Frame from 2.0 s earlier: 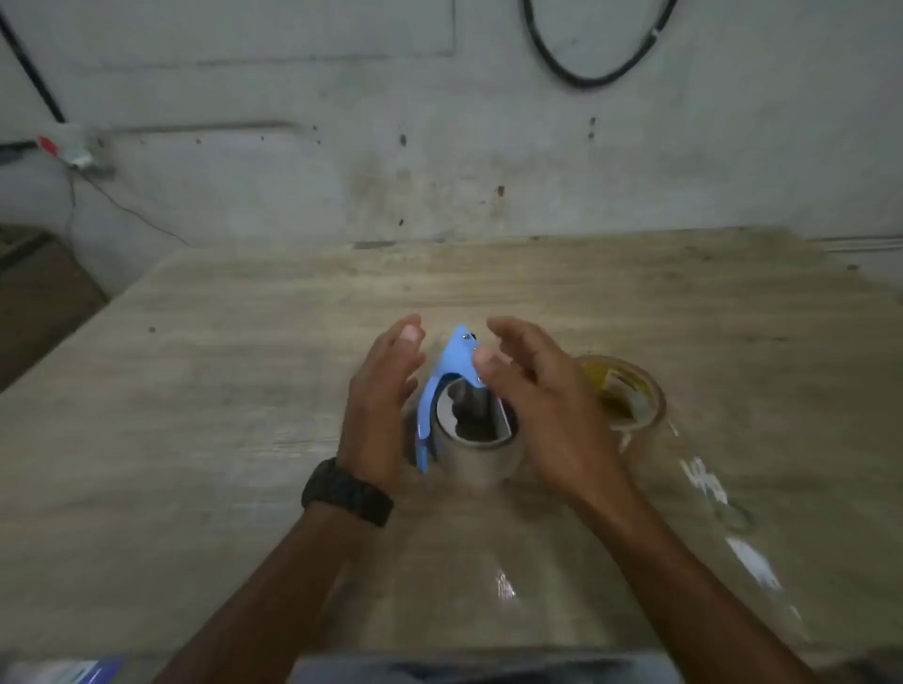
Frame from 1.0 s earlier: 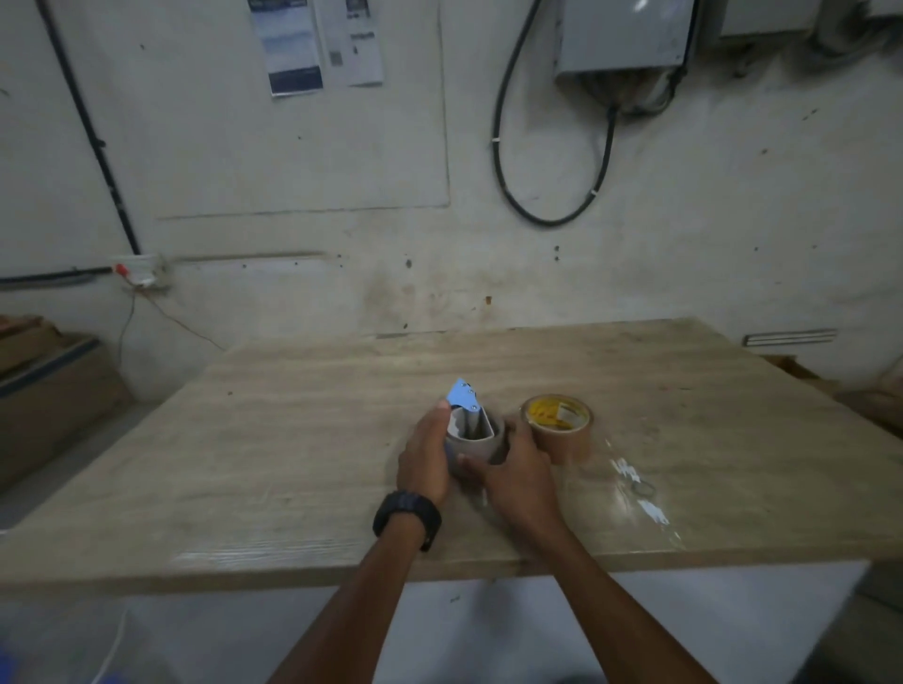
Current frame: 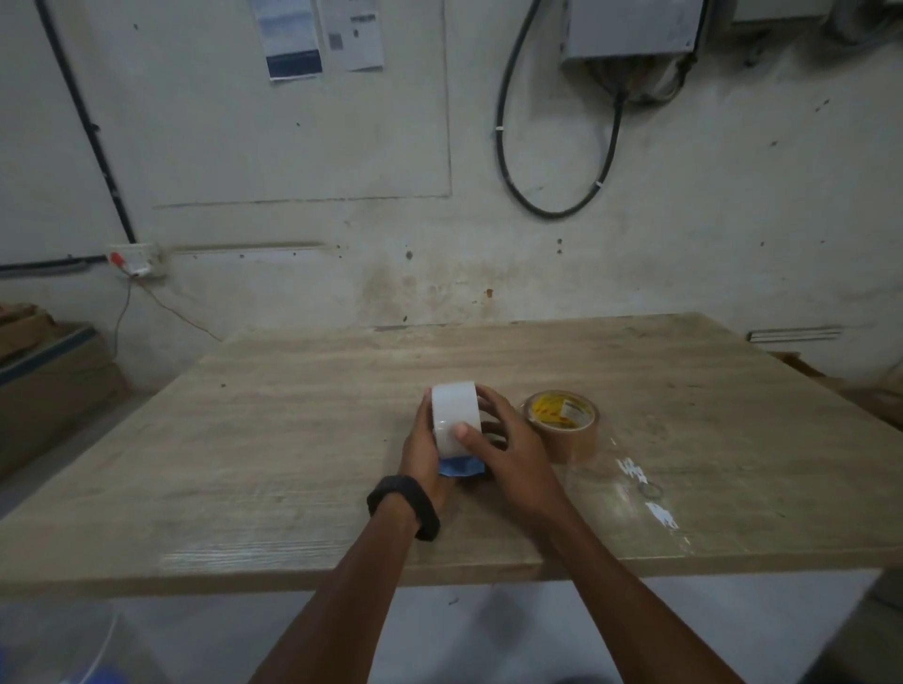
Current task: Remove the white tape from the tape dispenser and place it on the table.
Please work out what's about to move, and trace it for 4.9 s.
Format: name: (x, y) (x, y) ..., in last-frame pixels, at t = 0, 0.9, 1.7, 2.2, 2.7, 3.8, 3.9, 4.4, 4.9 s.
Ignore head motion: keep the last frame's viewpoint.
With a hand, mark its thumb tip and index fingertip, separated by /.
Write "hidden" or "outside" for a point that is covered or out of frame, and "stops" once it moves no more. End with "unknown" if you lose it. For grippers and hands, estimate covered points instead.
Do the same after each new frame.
blue tape dispenser: (456, 444) (451, 438) (448, 441) (446, 438) (445, 428) (449, 428) (450, 429) (471, 416) (485, 423)
white tape roll: (456, 417) (466, 417) (465, 420) (463, 420) (483, 415) (512, 405) (513, 404) (577, 361) (658, 349)
left hand: (432, 396)/(466, 412) (440, 389)/(469, 401) (442, 393)/(465, 406) (439, 399)/(471, 410) (429, 396)/(452, 402) (433, 391)/(449, 402) (435, 392)/(452, 404) (455, 384)/(476, 391) (467, 394)/(480, 393)
right hand: (458, 426)/(472, 386) (470, 420)/(482, 385) (469, 416)/(479, 374) (463, 426)/(485, 377) (485, 405)/(499, 378) (513, 406)/(528, 366) (517, 402)/(531, 366) (580, 356)/(578, 336) (661, 336)/(657, 336)

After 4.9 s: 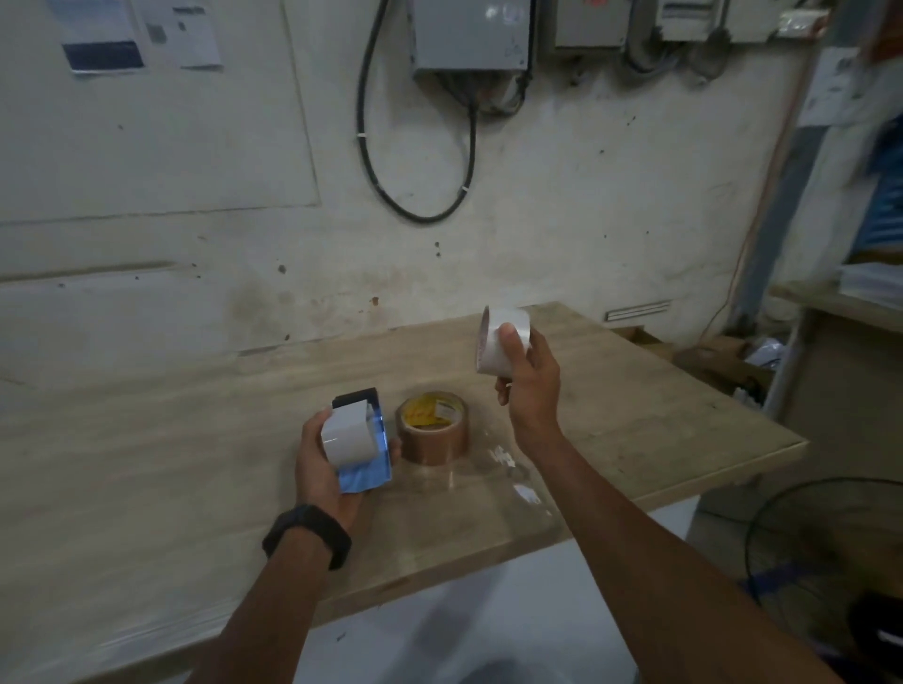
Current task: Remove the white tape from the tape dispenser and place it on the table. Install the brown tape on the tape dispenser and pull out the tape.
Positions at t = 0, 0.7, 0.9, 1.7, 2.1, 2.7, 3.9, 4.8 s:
blue tape dispenser: (356, 439) (362, 441) (362, 441) (364, 439) (362, 439) (341, 439) (343, 427) (334, 426)
white tape roll: (504, 341) (524, 361) (524, 363) (551, 366) stops
brown tape roll: (433, 427) (433, 427) (433, 427) (433, 427) (433, 427) (419, 426) (384, 409) (345, 433)
left hand: (331, 412)/(346, 409) (340, 405)/(371, 408) (343, 405)/(371, 408) (344, 404)/(370, 408) (336, 406)/(364, 410) (313, 409)/(343, 412) (326, 399)/(340, 405) (319, 410)/(322, 396)
right hand: (507, 328)/(508, 328) (503, 362)/(544, 342) (500, 371)/(546, 342) (532, 379)/(569, 356) (432, 378)/(441, 358) (404, 438)/(436, 382) (407, 405)/(395, 387) (377, 416)/(358, 422)

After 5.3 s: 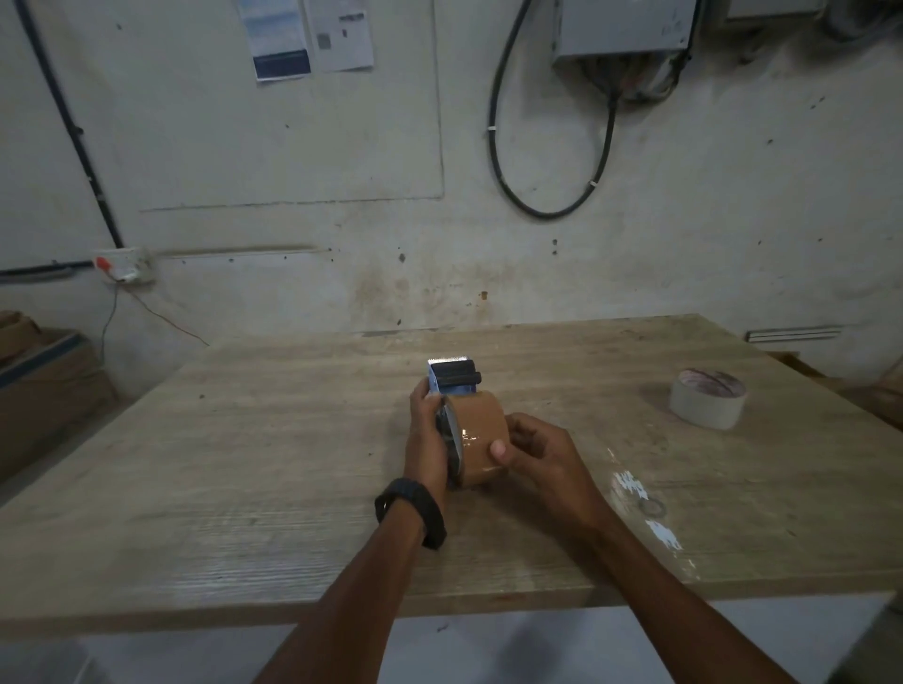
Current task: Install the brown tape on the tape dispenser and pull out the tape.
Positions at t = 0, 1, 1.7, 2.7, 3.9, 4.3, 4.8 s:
left hand: (435, 386)/(447, 377) (440, 384)/(481, 415) (446, 379)/(489, 405) (457, 375)/(497, 405) (447, 374)/(501, 396) (453, 380)/(492, 398) (451, 384)/(485, 396)
right hand: (493, 440)/(478, 429) (484, 447)/(473, 432) (499, 435)/(490, 440) (479, 390)/(468, 395) (492, 368)/(483, 378) (494, 374)/(493, 388) (481, 388)/(482, 397)

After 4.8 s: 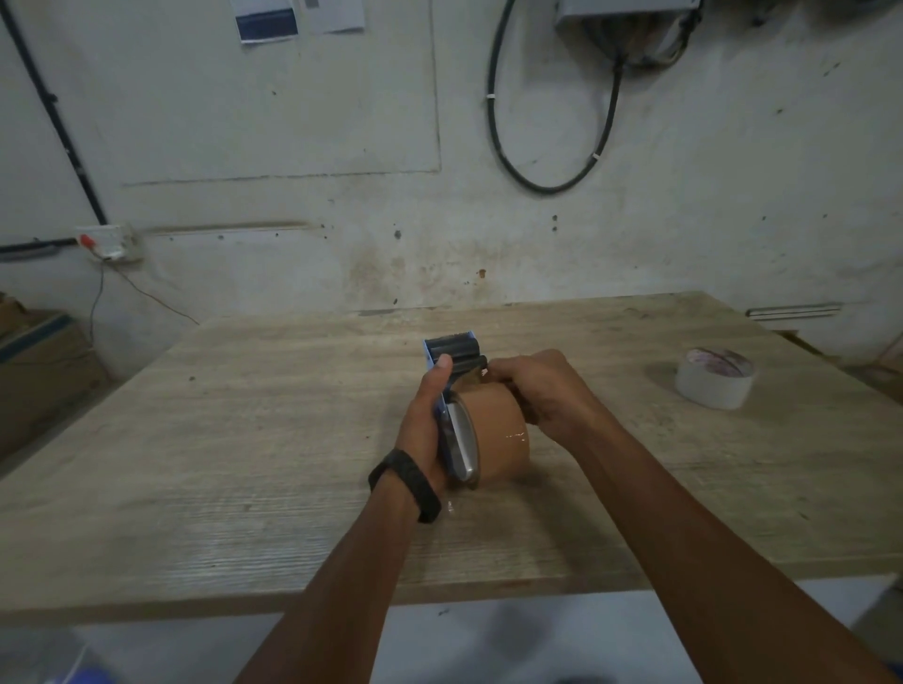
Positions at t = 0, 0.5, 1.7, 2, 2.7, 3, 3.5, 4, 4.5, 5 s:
left hand: (452, 364)/(487, 376) (447, 360)/(480, 372) (456, 361)/(483, 376) (458, 359)/(482, 379) (465, 362)/(489, 380) (473, 362)/(493, 381) (465, 363)/(487, 379) (468, 359)/(496, 387) (454, 358)/(485, 381) (449, 355)/(489, 385)
right hand: (483, 369)/(484, 378) (482, 368)/(473, 372) (489, 343)/(487, 349) (485, 340)/(480, 344) (474, 349)/(479, 345) (489, 356)/(490, 351) (486, 354)/(486, 355) (483, 361)/(486, 364) (472, 346)/(478, 348) (480, 320)/(475, 327)

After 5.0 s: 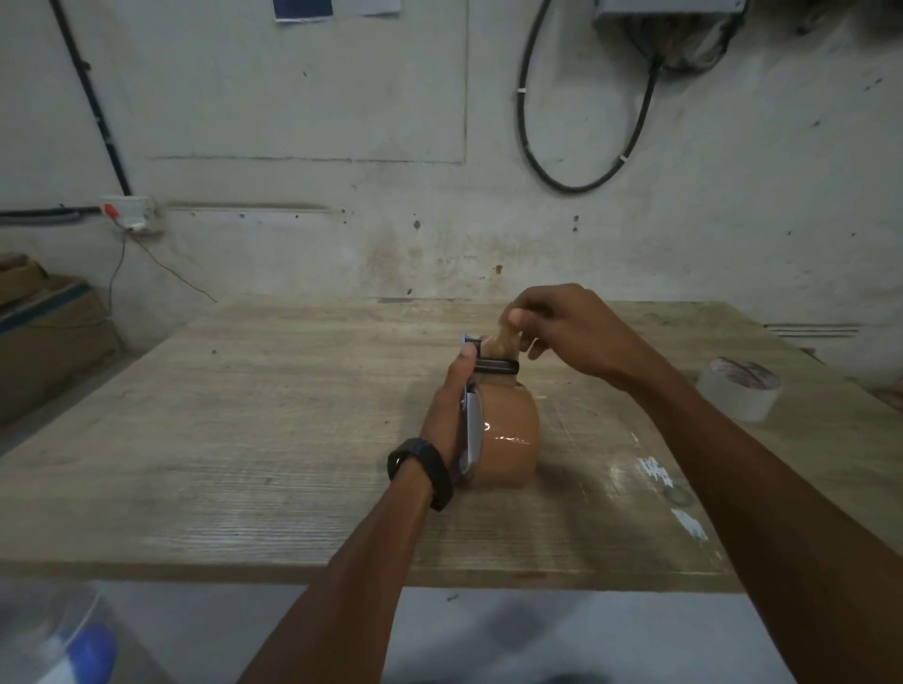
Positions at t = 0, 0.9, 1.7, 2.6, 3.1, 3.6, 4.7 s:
left hand: (477, 346)/(512, 378) (501, 353)/(513, 369) (490, 350)/(513, 377) (478, 346)/(503, 376) (465, 353)/(493, 380) (469, 349)/(493, 384) (473, 349)/(515, 381)
right hand: (511, 312)/(506, 319) (502, 337)/(491, 338) (501, 334)/(502, 332) (494, 328)/(495, 327) (520, 325)/(507, 327) (514, 316)/(513, 317) (502, 320)/(515, 312)

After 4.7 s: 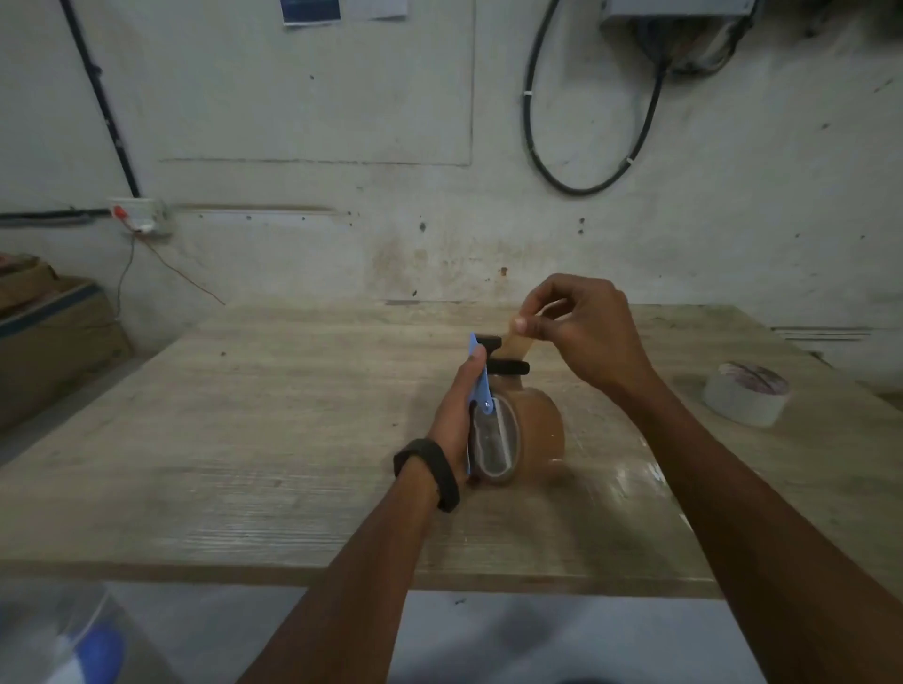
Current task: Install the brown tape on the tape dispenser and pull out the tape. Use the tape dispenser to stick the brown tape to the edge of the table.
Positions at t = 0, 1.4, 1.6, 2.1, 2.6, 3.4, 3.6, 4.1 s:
blue tape dispenser: (490, 402) (531, 412) (546, 456) (534, 534) (528, 632) (531, 666) (529, 675) outside
brown tape roll: (528, 436) hidden hidden (541, 643) outside outside outside outside
left hand: (481, 352)/(522, 385) (508, 323)/(507, 328) (516, 355)/(518, 352) (520, 424)/(524, 418) (524, 484)/(509, 482) (529, 513)/(518, 497) (534, 516)/(519, 497) (536, 515)/(519, 494)
right hand: (511, 324)/(523, 316) (526, 406)/(519, 415) (539, 443)/(527, 468) (519, 516)/(516, 540) (508, 617)/(500, 621) (516, 647)/(506, 661) (507, 653)/(504, 668) outside

